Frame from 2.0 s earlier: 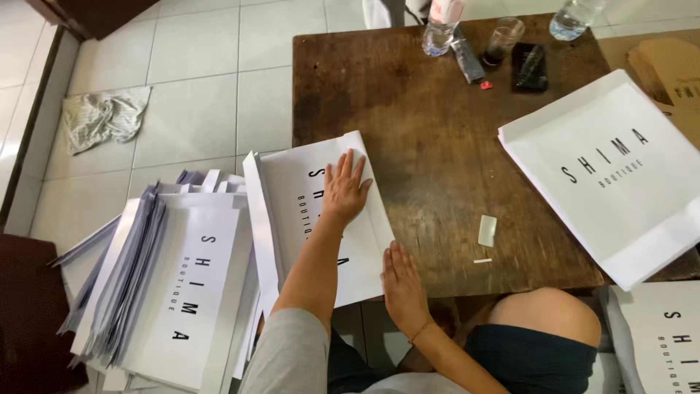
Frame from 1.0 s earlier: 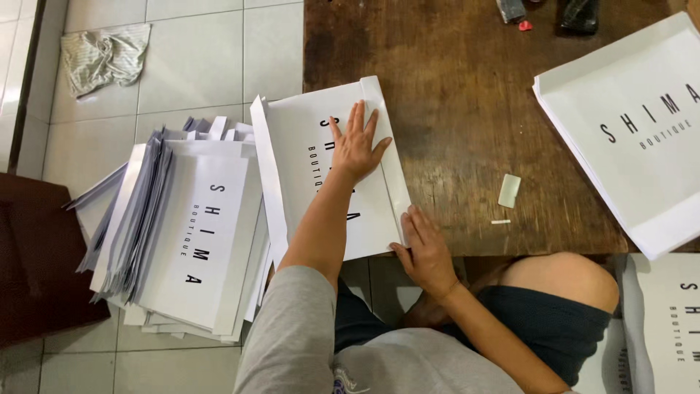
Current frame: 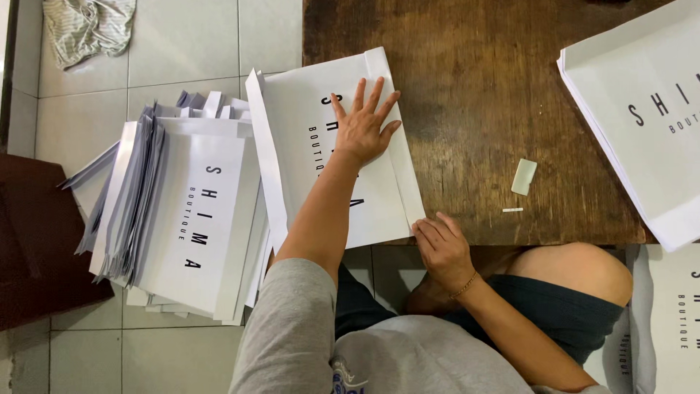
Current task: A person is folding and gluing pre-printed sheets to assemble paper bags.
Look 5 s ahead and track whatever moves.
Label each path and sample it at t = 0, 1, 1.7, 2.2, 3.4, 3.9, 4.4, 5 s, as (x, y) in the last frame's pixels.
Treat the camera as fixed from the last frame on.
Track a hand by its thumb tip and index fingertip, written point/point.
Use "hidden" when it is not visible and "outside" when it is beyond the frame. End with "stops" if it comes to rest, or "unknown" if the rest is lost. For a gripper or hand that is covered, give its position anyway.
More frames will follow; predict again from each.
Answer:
white SHIMA paper bag: (335, 153) (334, 152) (335, 153) (336, 158) (277, 166) (191, 203) stops
white SHIMA paper bag: (656, 115) (656, 115) (656, 115) (656, 115) (656, 115) (685, 110) (403, 143) (345, 162)
small pale rectangular creasing tool: (524, 176) (454, 168) (417, 169) hidden (495, 183) stops
left hand: (399, 121)/(399, 94) (392, 153)/(377, 86) (391, 152)/(377, 85) (388, 152)/(374, 86) (344, 159)/(355, 154) (313, 176)/(318, 162) (269, 159)/(276, 156) (388, 168)/(380, 134)
right hand: (414, 228)/(413, 226) (451, 171)/(458, 164) (417, 172)/(423, 169) (378, 59)/(387, 65) (547, 170)/(557, 161) (619, 153)/(624, 148) (398, 230)/(398, 224) (439, 165)/(439, 157)

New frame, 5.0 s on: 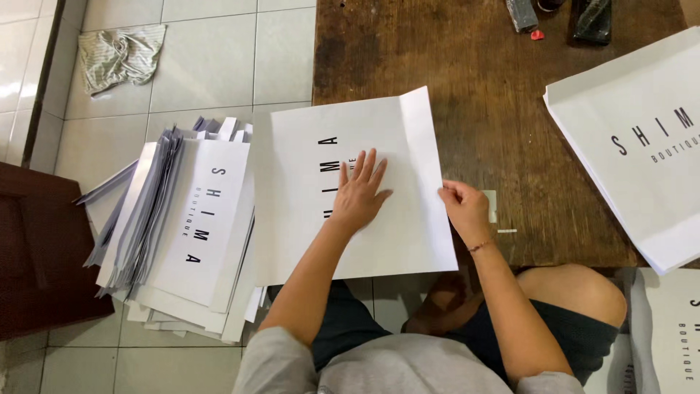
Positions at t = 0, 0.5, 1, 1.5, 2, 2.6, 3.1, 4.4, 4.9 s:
white SHIMA paper bag: (352, 186) (333, 174) (331, 175) (331, 171) (334, 169) (333, 172) (331, 174) (321, 172) (372, 180)
small pale rectangular creasing tool: (490, 205) (490, 205) (490, 205) (490, 205) (490, 207) (437, 204) (411, 182) hidden (501, 208)
left hand: (392, 192)/(385, 162) (394, 149)/(395, 115) (399, 151)/(395, 125) (405, 159)/(392, 124) (398, 185)/(384, 117) (397, 185)/(383, 115) (396, 184)/(383, 115) (408, 148)/(390, 121) (374, 199)/(360, 218)
right hand: (440, 191)/(440, 183) (418, 181)/(413, 170) (415, 189)/(412, 176) (409, 189)/(409, 176) (486, 203)/(508, 209) (431, 195)/(432, 200) (408, 178)/(415, 177) (469, 241)/(464, 243) (438, 194)/(441, 179)

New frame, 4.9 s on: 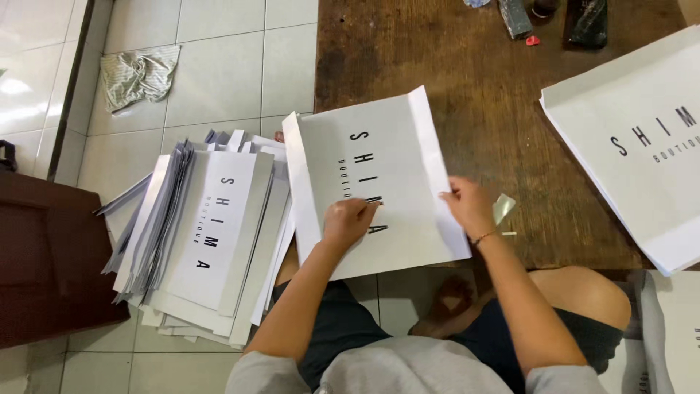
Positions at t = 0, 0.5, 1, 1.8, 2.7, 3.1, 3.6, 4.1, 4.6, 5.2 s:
white SHIMA paper bag: (374, 184) (346, 179) (348, 175) (347, 171) (348, 172) (347, 179) (346, 176) (347, 175) (216, 223) (216, 223)
white SHIMA paper bag: (647, 148) (647, 148) (647, 148) (647, 148) (647, 148) (647, 148) (647, 148) (647, 148) (671, 146) (423, 134)
small pale rectangular creasing tool: (502, 208) (502, 208) (502, 208) (502, 208) (417, 203) (421, 220) (427, 241) (434, 263) (487, 222) (487, 222)
left hand: (376, 202)/(362, 221) (409, 159)/(391, 118) (409, 142)/(404, 114) (398, 175)/(389, 112) (398, 174)/(388, 111) (393, 177)/(386, 116) (396, 175)/(385, 112) (398, 169)/(415, 147) (329, 211)/(334, 193) (307, 163)/(317, 173)
right hand: (438, 196)/(441, 181) (411, 209)/(407, 192) (396, 218)/(402, 195) (461, 231)/(461, 232) (421, 196)/(421, 199) (401, 115)/(405, 121) (400, 119)/(409, 130) (441, 259)/(439, 266) (608, 191)/(615, 196) (434, 225)/(429, 217)

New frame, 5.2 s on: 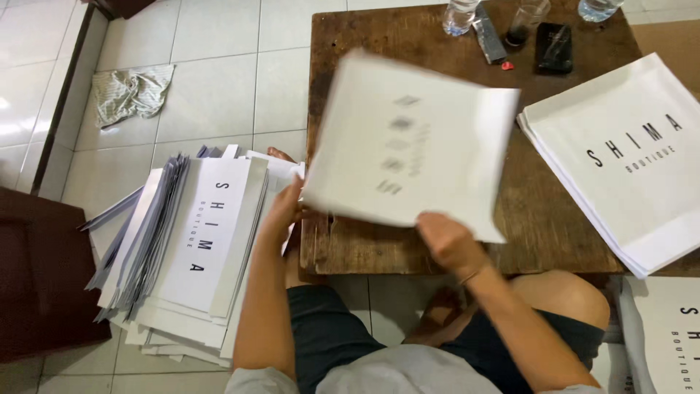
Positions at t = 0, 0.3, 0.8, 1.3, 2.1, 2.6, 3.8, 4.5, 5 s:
white SHIMA paper bag: (410, 148) (331, 199) (335, 194) (323, 196) (323, 193) (326, 190) (323, 194) (325, 199) (321, 191)
small pale rectangular creasing tool: (472, 231) (472, 231) (472, 231) (472, 231) (472, 231) (472, 231) (409, 232) (369, 104) hidden
left hand: (302, 172)/(311, 183) (265, 222)/(241, 199) (382, 190)/(369, 161) (381, 174)/(377, 146) (385, 172)/(379, 149) (394, 193)/(377, 148) (385, 203)/(367, 139) stops
right hand: (422, 232)/(417, 225) (407, 234)/(419, 215) (414, 199)/(409, 185) (403, 198)/(401, 189) (379, 246)/(387, 220) (375, 289)/(386, 241) (408, 230)/(415, 233) (377, 102)/(378, 106) (416, 228)/(401, 222)

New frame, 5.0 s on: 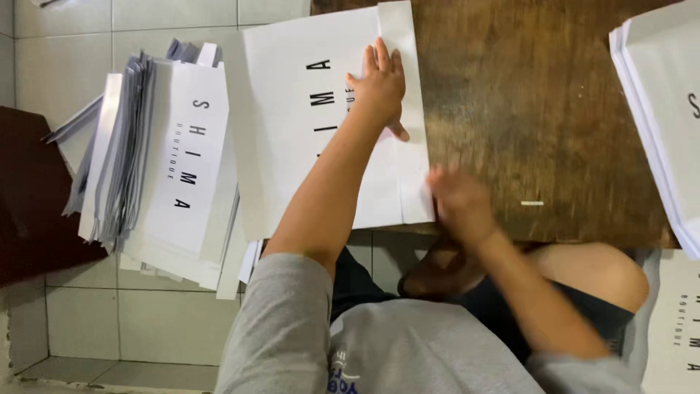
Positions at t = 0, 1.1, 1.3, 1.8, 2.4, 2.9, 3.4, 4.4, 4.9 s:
white SHIMA paper bag: (328, 123) (362, 149) (350, 149) (343, 145) (342, 141) (341, 135) (339, 136) (338, 138) (339, 131)
small pale rectangular creasing tool: hidden (537, 173) (537, 173) (537, 173) (537, 173) (537, 173) (504, 168) (402, 49) (450, 99)
left hand: (410, 143)/(393, 51) (400, 155)/(397, 122) (404, 127)/(392, 96) (416, 96)/(409, 57) (421, 90)/(410, 55) (413, 134)/(396, 50) (409, 135)/(390, 47) (403, 136)/(389, 53) (410, 132)/(390, 47)
right hand: (446, 184)/(429, 176) (437, 164)/(445, 141) (438, 187)/(441, 166) (411, 201)/(414, 172) (415, 198)/(417, 170) (427, 251)/(427, 227) (493, 159)/(502, 166) (408, 38)/(410, 46) (422, 57)/(419, 72)

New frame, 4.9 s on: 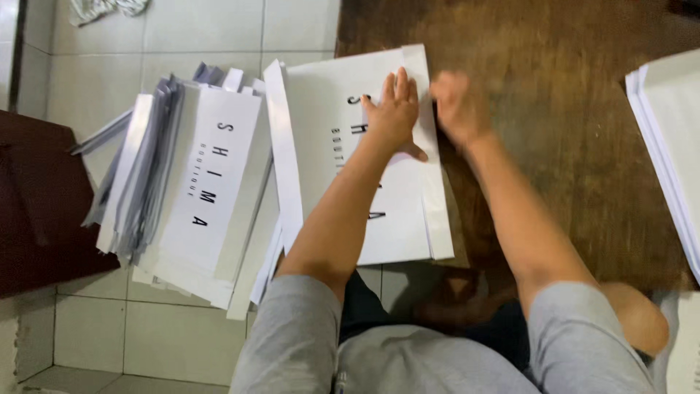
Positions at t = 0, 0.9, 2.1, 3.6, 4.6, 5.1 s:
white SHIMA paper bag: (359, 159) (248, 199) (198, 220) stops
white SHIMA paper bag: (680, 142) (680, 142) outside (339, 169) (332, 151) (330, 147)
small pale rectangular creasing tool: (468, 132) (550, 220) stops
left hand: (427, 161)/(411, 81) (338, 180)/(339, 180) (344, 206)/(331, 182) (411, 152)/(393, 102) (404, 140)/(399, 104) (408, 143)/(391, 103)
right hand: (441, 91)/(438, 105) outside outside (426, 192)/(418, 186) (424, 190)/(425, 173) (433, 195)/(426, 177)

